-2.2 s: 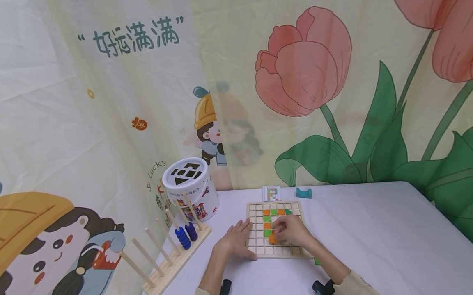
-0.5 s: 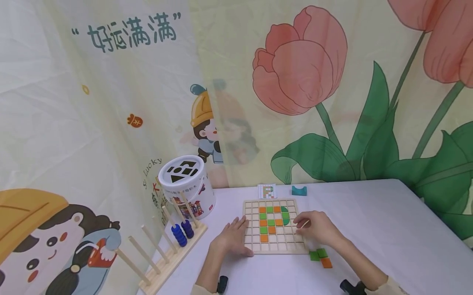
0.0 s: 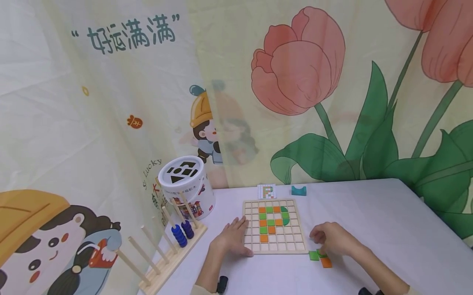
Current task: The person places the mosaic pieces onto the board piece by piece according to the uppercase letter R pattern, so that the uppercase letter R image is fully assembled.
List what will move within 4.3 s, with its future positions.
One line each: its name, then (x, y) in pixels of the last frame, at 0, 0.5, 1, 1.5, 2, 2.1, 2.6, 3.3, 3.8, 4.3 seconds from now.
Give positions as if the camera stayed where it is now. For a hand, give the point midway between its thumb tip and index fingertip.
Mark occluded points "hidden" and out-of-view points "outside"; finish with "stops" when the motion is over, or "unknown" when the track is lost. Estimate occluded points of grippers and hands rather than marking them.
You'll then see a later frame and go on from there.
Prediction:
green square tile: (322, 253) (322, 252) (316, 243) (296, 235) (281, 236) (279, 237) (269, 242) (265, 247) stops
right hand: (314, 247) (316, 250) (314, 240) (294, 232) (280, 232) (278, 233) (268, 237) (262, 242) (271, 235) (292, 230)

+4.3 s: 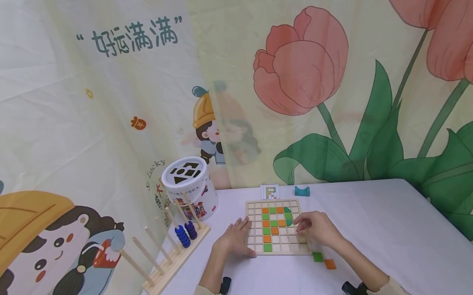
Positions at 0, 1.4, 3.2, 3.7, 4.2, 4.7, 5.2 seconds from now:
green square tile: (318, 256) (312, 246) (284, 239) stops
right hand: (295, 231) (309, 245) (283, 234) (300, 234) (317, 248) (325, 261) (326, 260)

